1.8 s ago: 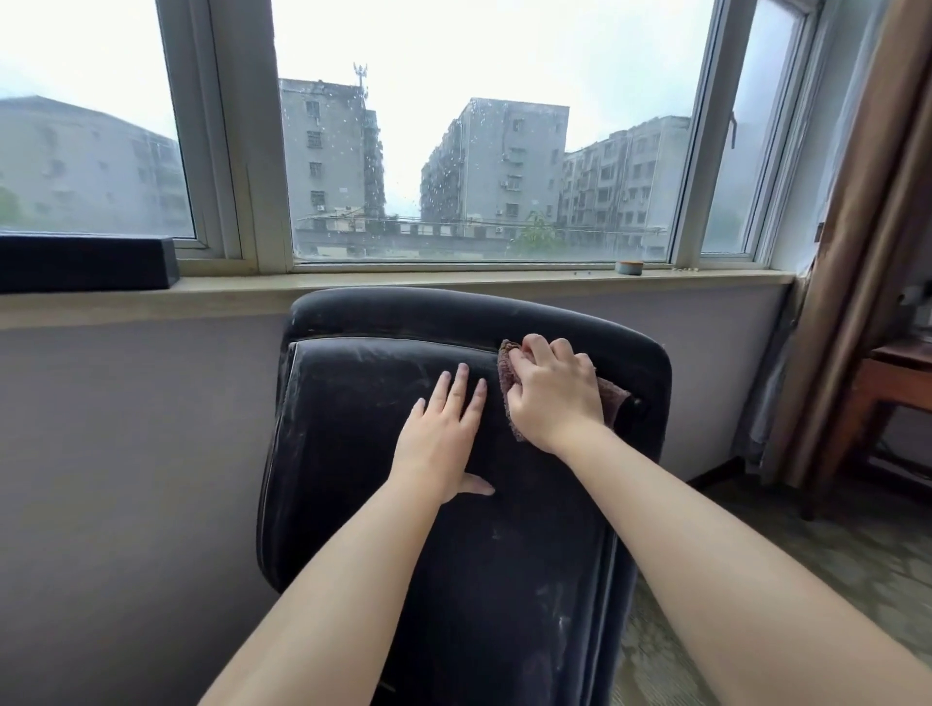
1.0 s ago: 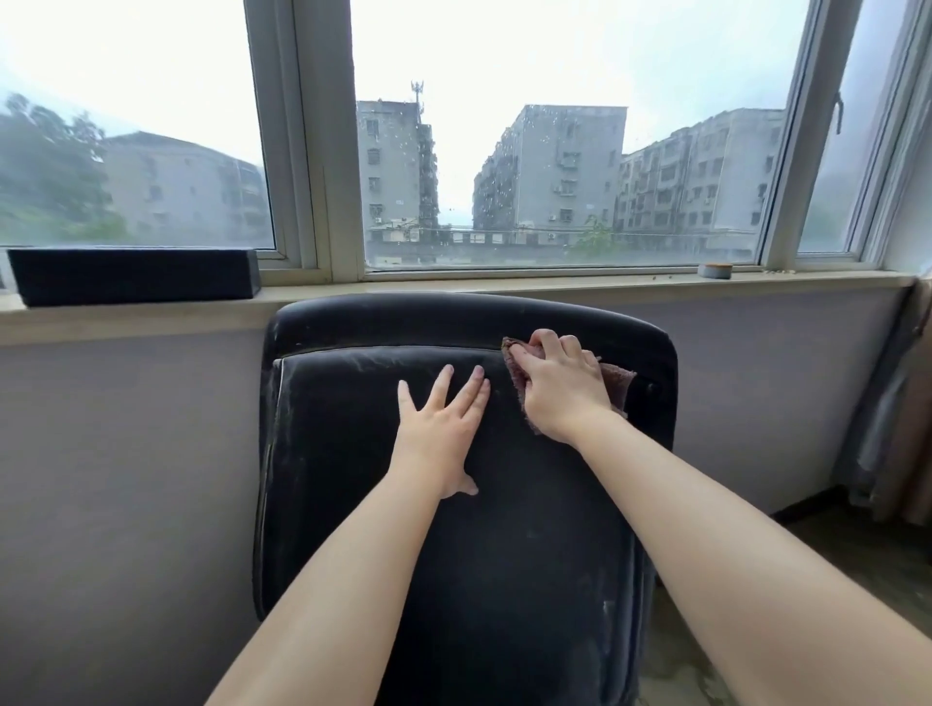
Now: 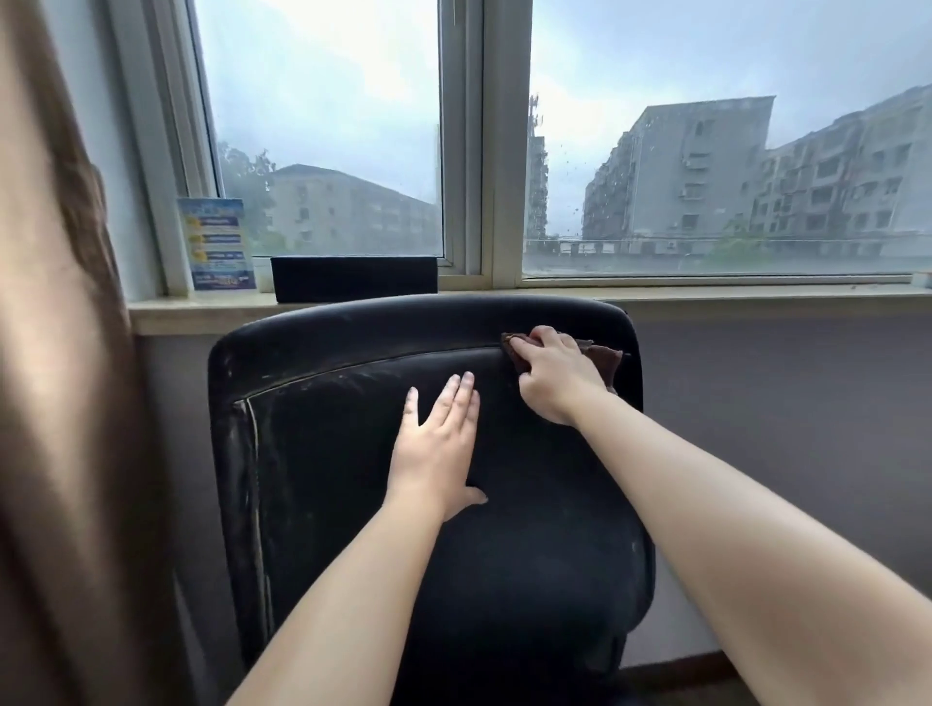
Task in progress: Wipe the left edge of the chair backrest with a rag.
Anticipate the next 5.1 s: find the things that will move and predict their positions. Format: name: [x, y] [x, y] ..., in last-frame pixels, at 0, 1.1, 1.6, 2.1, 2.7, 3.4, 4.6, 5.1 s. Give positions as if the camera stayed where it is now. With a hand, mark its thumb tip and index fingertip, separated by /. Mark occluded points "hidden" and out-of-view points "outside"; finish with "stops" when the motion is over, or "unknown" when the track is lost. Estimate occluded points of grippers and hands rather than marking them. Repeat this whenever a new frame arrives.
brown rag: [568, 364] [401, 374] [403, 365] [368, 380] [206, 430] [222, 419] outside outside
black leather office chair: [444, 517] [308, 582] [318, 572] [314, 586] [256, 675] [286, 648] outside outside
left hand: [494, 485]/[474, 379] [308, 533]/[333, 419] [306, 548]/[329, 419] [286, 549]/[318, 427] [57, 535]/[72, 522] [54, 401]/[102, 347] outside outside
right hand: [523, 366]/[511, 330] [384, 364]/[369, 343] [405, 372]/[383, 339] [359, 372]/[339, 347] [219, 438]/[168, 398] [242, 439]/[190, 388] outside outside

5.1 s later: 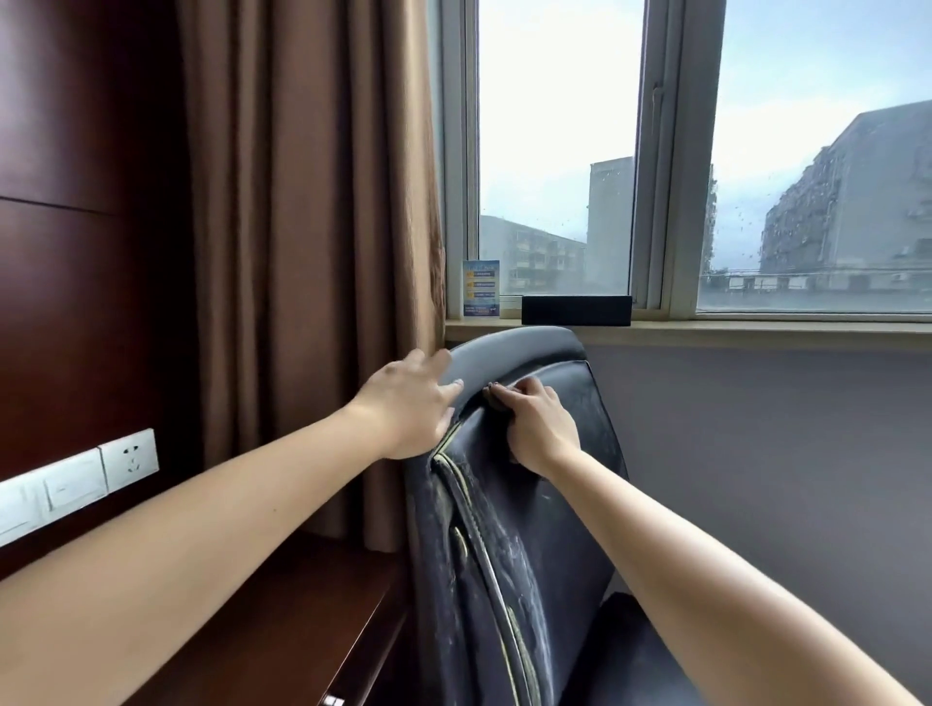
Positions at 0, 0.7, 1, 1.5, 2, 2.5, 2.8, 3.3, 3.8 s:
brown rag: [499, 402] [532, 376] [518, 384] [484, 417] [472, 467] [466, 466] [474, 437] [462, 460] [459, 459]
black leather office chair: [532, 553] [531, 507] [539, 505] [545, 541] [543, 592] [547, 590] [541, 576] [543, 568] [550, 570]
left hand: [456, 400]/[462, 368] [462, 384]/[478, 362] [452, 391]/[465, 374] [444, 410]/[459, 395] [450, 419]/[472, 401] [443, 422]/[461, 405] [436, 409]/[465, 394] [423, 405]/[461, 392] [436, 402]/[461, 391]
right hand: [513, 410]/[485, 378] [542, 385]/[521, 355] [529, 398]/[505, 367] [503, 435]/[471, 402] [488, 475]/[445, 452] [486, 470]/[439, 446] [492, 438]/[457, 405] [471, 458]/[439, 429] [473, 477]/[443, 436]

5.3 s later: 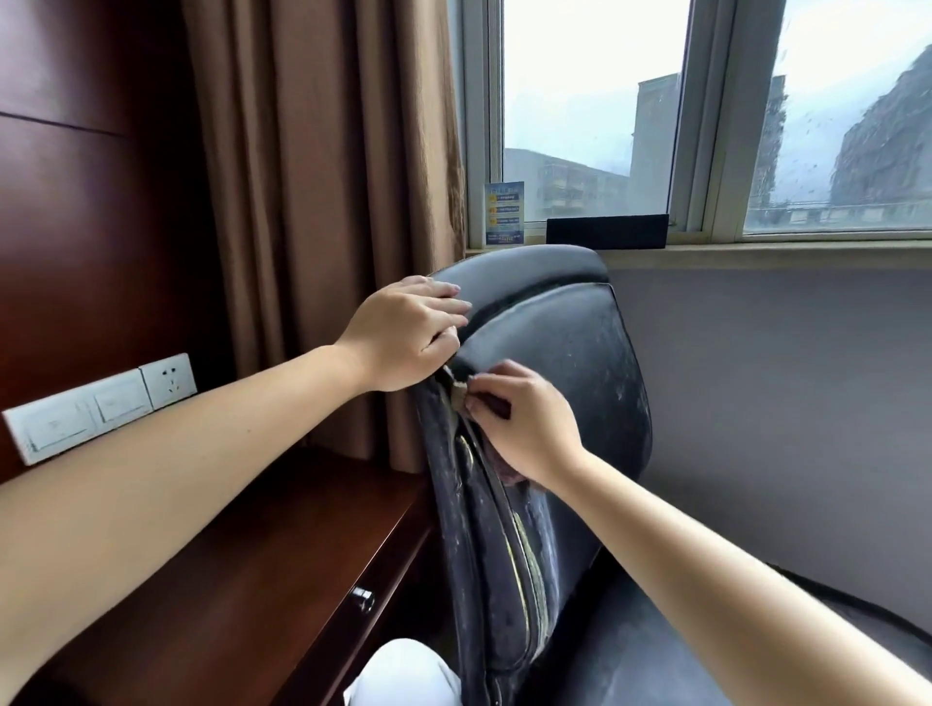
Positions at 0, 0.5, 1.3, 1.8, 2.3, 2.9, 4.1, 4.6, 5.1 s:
brown rag: [491, 422] [480, 411] [462, 434] [461, 431] [462, 437] [467, 488] [494, 433] [511, 481] [519, 531]
black leather office chair: [561, 488] [564, 489] [559, 488] [557, 486] [556, 489] [562, 495] [554, 496] [566, 499] [571, 510]
left hand: [450, 324]/[457, 327] [450, 331]/[455, 329] [446, 327]/[457, 325] [446, 322]/[454, 323] [451, 338]/[456, 329] [462, 360]/[466, 337] [462, 371]/[476, 356] [466, 380]/[476, 361] [467, 401]/[482, 379]
right hand: [468, 394]/[457, 388] [460, 372]/[449, 367] [463, 426]/[467, 441] [469, 434]/[467, 433] [467, 447]/[467, 454] [472, 486]/[475, 500] [479, 405]/[483, 408] [500, 454]/[500, 463] [510, 516]/[513, 508]

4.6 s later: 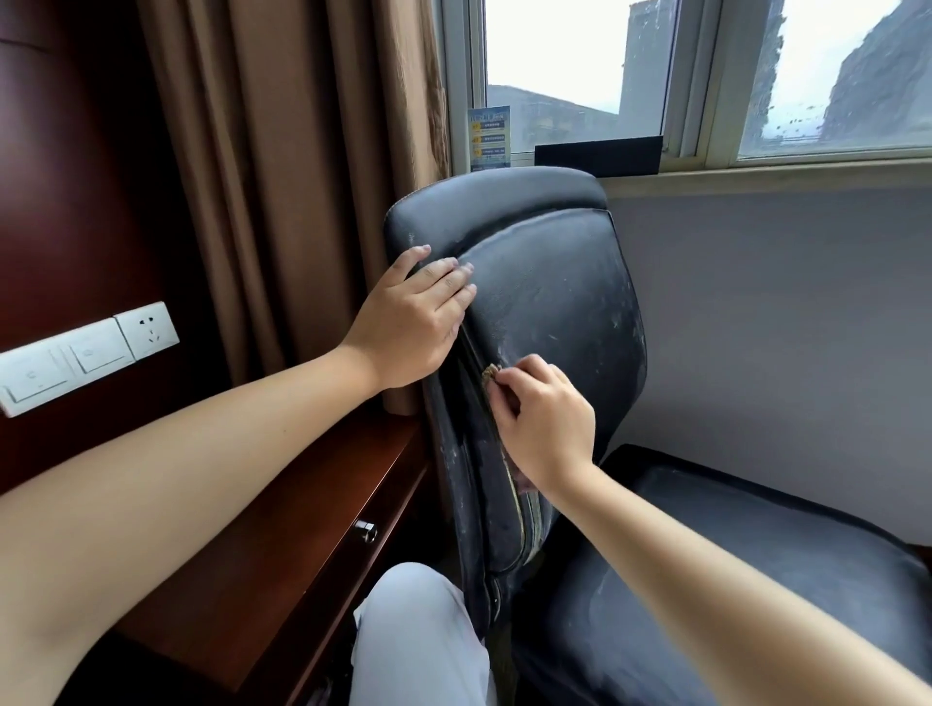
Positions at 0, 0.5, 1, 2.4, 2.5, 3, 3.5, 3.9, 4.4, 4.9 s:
brown rag: [505, 400] [514, 449] [521, 480] [526, 500] [525, 479] [521, 477] [526, 506] [517, 472] [511, 453] [513, 455]
black leather office chair: [561, 415] [565, 426] [570, 427] [578, 444] [580, 442] [581, 438] [580, 438] [583, 433] stops
left hand: [457, 302]/[466, 284] [459, 324]/[473, 303] [474, 348]/[488, 327] [490, 374]/[502, 352] [494, 378]/[506, 355] [493, 377]/[508, 355] [494, 383]/[509, 360] [496, 385]/[510, 362] [498, 387]/[510, 365] [501, 392]/[512, 368]
right hand: [494, 375]/[494, 384] [505, 436]/[508, 429] [513, 469]/[515, 469] [520, 490]/[523, 499] [516, 465]/[517, 470] [512, 460]/[515, 463] [520, 495]/[520, 501] [512, 463]/[514, 459] [500, 452]/[509, 444] [504, 446]/[510, 439]

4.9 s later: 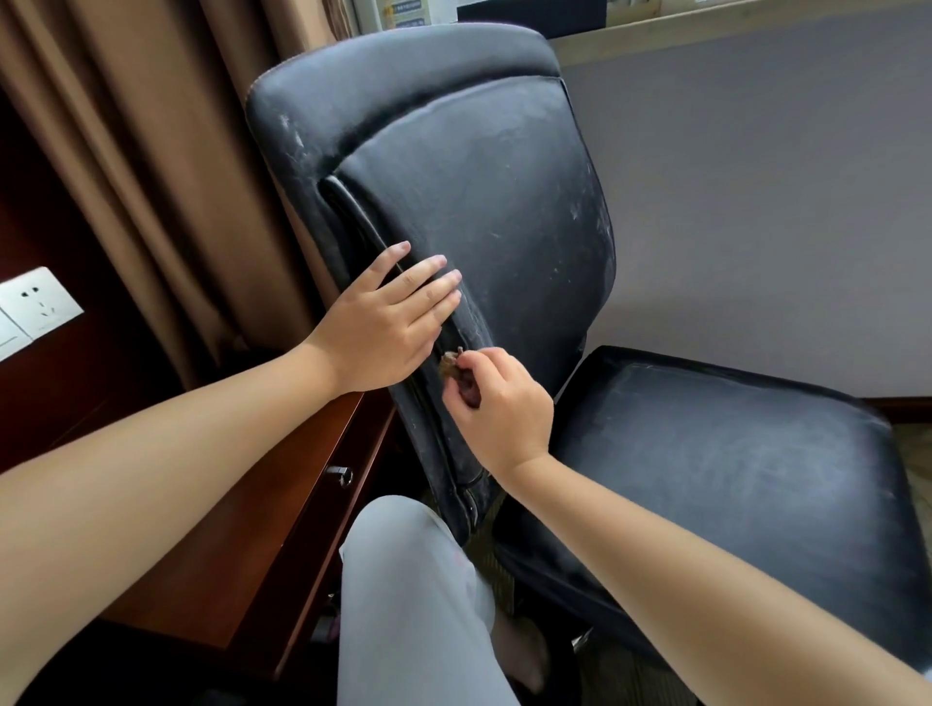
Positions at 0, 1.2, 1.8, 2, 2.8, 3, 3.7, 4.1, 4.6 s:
brown rag: [463, 378] [474, 406] [477, 404] [480, 403] [483, 434] [488, 440] [481, 442] [490, 433] [503, 414]
black leather office chair: [539, 342] [549, 349] [547, 352] [549, 352] [556, 337] [557, 339] [558, 339] [558, 333] [567, 319]
left hand: [438, 311]/[450, 282] [378, 386]/[459, 311] [393, 333]/[466, 317] [396, 332]/[469, 317] [414, 315]/[464, 300] [412, 315]/[463, 301] [418, 312]/[459, 299] [439, 304]/[451, 297] [456, 293]/[461, 289]
right hand: [451, 371]/[458, 362] [467, 404]/[474, 395] [462, 403]/[480, 389] [462, 401]/[493, 366] [463, 378]/[487, 340] [464, 384]/[490, 331] [457, 381]/[495, 325] [457, 375]/[494, 310] [474, 359]/[502, 297]

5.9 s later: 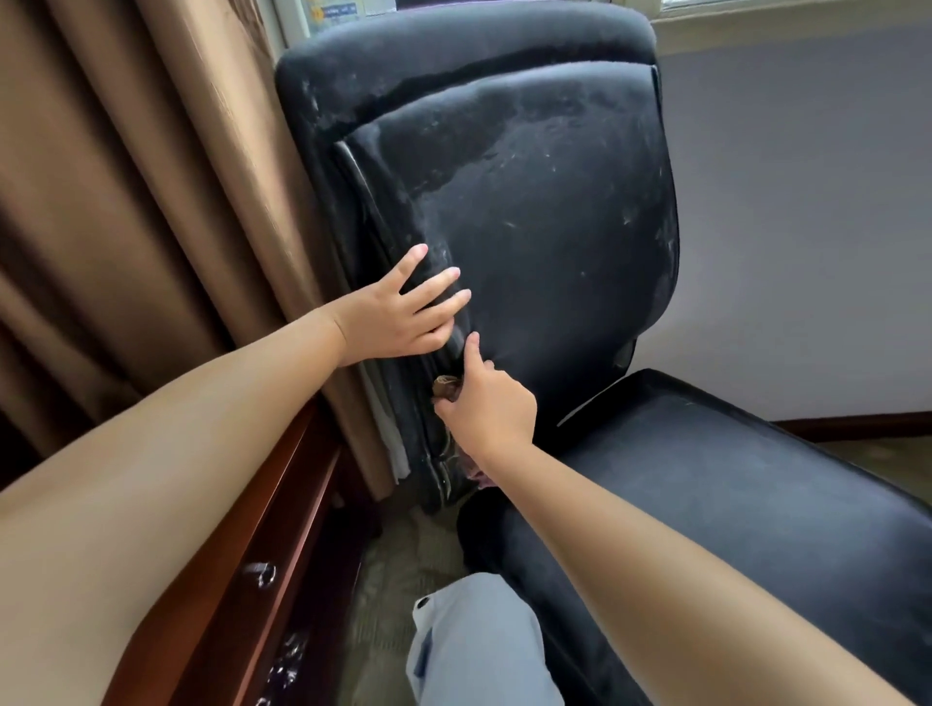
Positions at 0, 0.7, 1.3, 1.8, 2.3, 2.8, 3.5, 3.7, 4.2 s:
brown rag: [465, 444] [469, 465] [490, 440] [481, 487] [574, 619] [673, 650] [647, 637] [652, 662] [653, 705]
black leather office chair: [568, 357] [579, 350] [592, 342] [576, 354] [593, 465] [614, 506] [678, 592] [699, 611] [711, 620]
left hand: [424, 306]/[444, 298] [449, 309]/[464, 303] [454, 299]/[463, 291] [441, 328]/[455, 318] [447, 475]/[478, 427] [401, 590]/[520, 497] outside/[582, 559] [603, 670]/[589, 518] [475, 691]/[528, 521]
right hand: [441, 386]/[479, 321] [460, 389]/[511, 321] [471, 375]/[508, 310] [465, 416]/[505, 339] [505, 552]/[528, 411] [584, 565]/[579, 487] [615, 523]/[632, 510] [614, 554]/[615, 537] [610, 591]/[602, 581]

